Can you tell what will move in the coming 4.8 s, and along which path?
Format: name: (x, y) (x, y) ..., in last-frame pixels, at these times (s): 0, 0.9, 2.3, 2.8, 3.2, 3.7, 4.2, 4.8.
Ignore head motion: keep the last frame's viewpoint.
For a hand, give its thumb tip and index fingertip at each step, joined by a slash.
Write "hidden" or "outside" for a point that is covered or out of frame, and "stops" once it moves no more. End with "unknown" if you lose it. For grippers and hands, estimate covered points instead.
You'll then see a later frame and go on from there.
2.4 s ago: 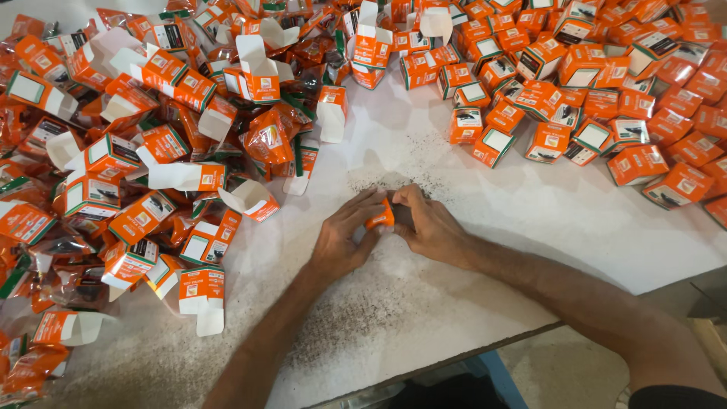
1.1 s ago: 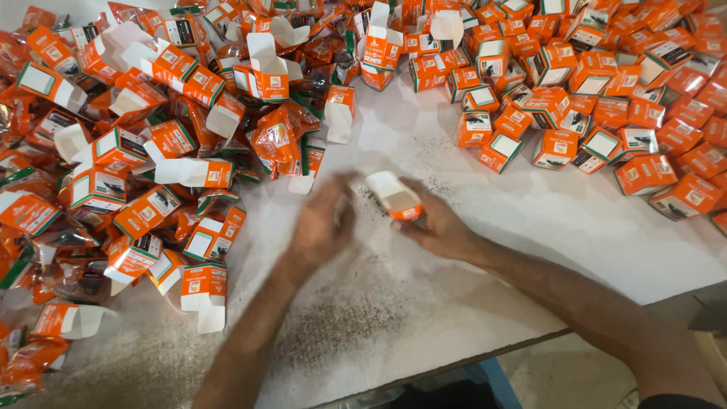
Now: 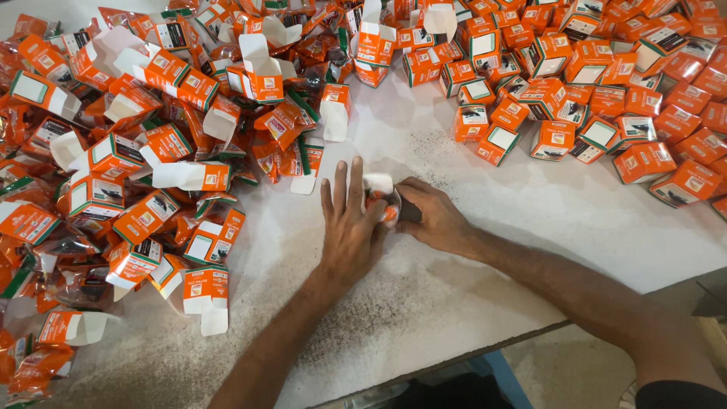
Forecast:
small orange carton: (384, 202) (380, 199) (396, 204) (401, 181) (517, 42) stops
small orange carton: hidden hidden hidden (443, 138) (426, 142) (419, 175) (380, 214) (380, 205)
orange plastic pouch: (384, 209) (372, 199) hidden hidden hidden hidden hidden hidden
orange plastic pouch: (278, 160) (278, 160) (278, 160) (278, 160) (278, 160) (294, 172) (293, 185) (376, 214)
left hand: (388, 220)/(382, 204) (378, 195)/(373, 194) (386, 219)/(386, 206) (376, 219)/(375, 199) (312, 185)/(304, 159) (305, 202)/(295, 163) (308, 204)/(290, 186) (388, 227)/(377, 203)
right hand: (391, 230)/(387, 194) (397, 223)/(384, 186) (400, 220)/(406, 192) (416, 191)/(405, 158) (413, 183)/(417, 154) (423, 195)/(427, 146) (388, 234)/(379, 202) (392, 239)/(385, 192)

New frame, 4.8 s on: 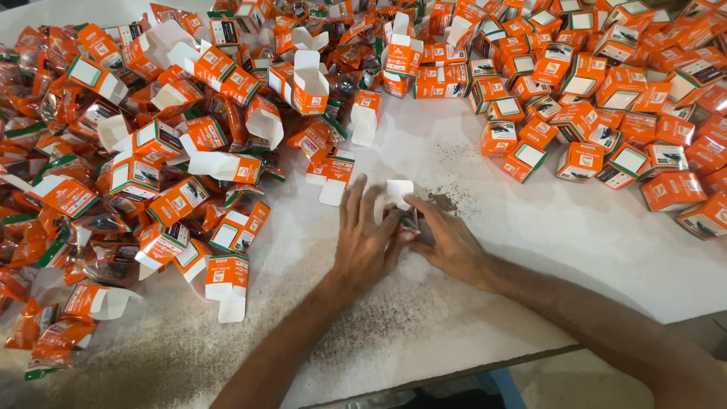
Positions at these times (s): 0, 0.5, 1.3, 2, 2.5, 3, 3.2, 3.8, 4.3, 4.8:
small orange carton: (402, 211) (396, 216) (404, 221) (410, 221) (471, 138) (556, 87) stops
small orange carton: (311, 90) (311, 90) (311, 90) (311, 90) (311, 90) (429, 180) (416, 193) (403, 205) (400, 210) (397, 215)
orange plastic pouch: (315, 139) (315, 139) (315, 139) (315, 139) (315, 139) (315, 139) (317, 137) (400, 215) (403, 211) (394, 215)
left hand: (409, 234)/(400, 209) (396, 212)/(390, 206) (393, 217)/(397, 201) (393, 247)/(399, 237) (362, 185)/(363, 172) (394, 195)/(403, 174) (327, 148)/(320, 114) (397, 228)/(404, 211) (405, 215)/(401, 207) (393, 213)/(387, 209)
right hand: (410, 247)/(408, 199) (406, 242)/(411, 201) (413, 240)/(413, 213) (413, 238)/(413, 202) (443, 181)/(471, 140) (422, 210)/(434, 164) (419, 217)/(424, 179) (412, 233)/(406, 204) stops

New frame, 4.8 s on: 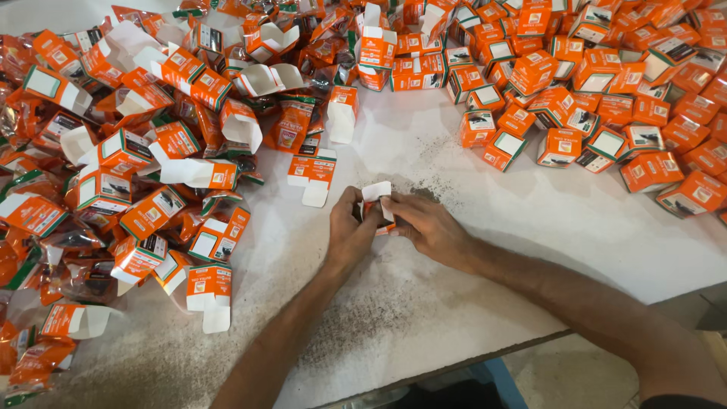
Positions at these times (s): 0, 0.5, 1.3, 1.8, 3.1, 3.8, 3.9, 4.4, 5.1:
small orange carton: (381, 211) (380, 215) (386, 214) (494, 71) stops
small orange carton: (342, 110) (342, 110) (342, 110) (347, 103) (408, 220) (390, 206) (388, 210) stops
orange plastic pouch: (292, 124) (292, 124) (292, 124) (292, 124) (395, 213) (386, 207) (386, 211) (388, 210) hidden
left hand: (378, 208)/(372, 204) (375, 206)/(376, 202) (384, 241)/(385, 228) (341, 113)/(337, 101) (382, 233)/(388, 225) (387, 205)/(371, 179) (388, 204)/(376, 182) (376, 193)/(384, 205) (391, 228)/(393, 208)
right hand: (395, 231)/(385, 199) (396, 234)/(385, 208) (399, 234)/(391, 222) (423, 180)/(459, 128) (394, 239)/(396, 205) (393, 236)/(392, 197) (394, 236)/(393, 193) (403, 233)/(392, 200) (400, 230)/(407, 203)

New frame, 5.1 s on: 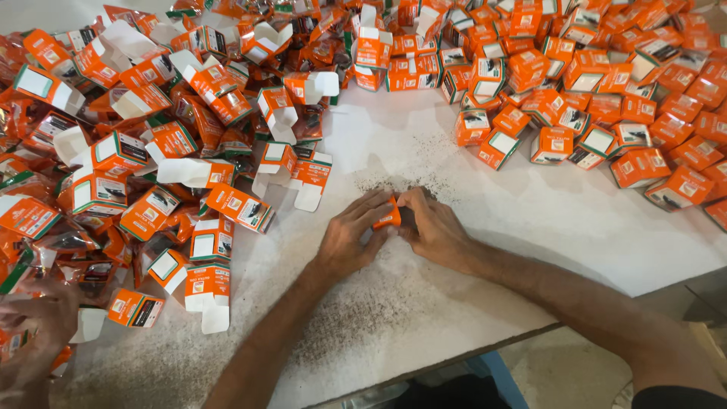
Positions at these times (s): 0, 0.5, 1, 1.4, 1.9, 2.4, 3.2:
small orange carton: (389, 212) (391, 212) (496, 98) stops
small orange carton: (240, 207) (240, 207) (292, 196) (410, 189) (395, 201) (387, 203) (383, 208)
orange plastic pouch: (309, 122) (309, 122) (309, 122) (312, 120) (336, 123) (388, 216) (386, 210)
left hand: (387, 227)/(389, 207) (375, 237)/(382, 221) (296, 217)/(290, 188) (332, 113)/(317, 109) (339, 152)/(334, 125) (386, 237)/(385, 203) (382, 205)/(378, 199)
right hand: (396, 229)/(403, 202) (398, 233)/(390, 213) (392, 214)/(397, 180) (400, 209)/(404, 177) (393, 226)/(398, 191) (392, 239)/(390, 200) (389, 232)/(393, 192)

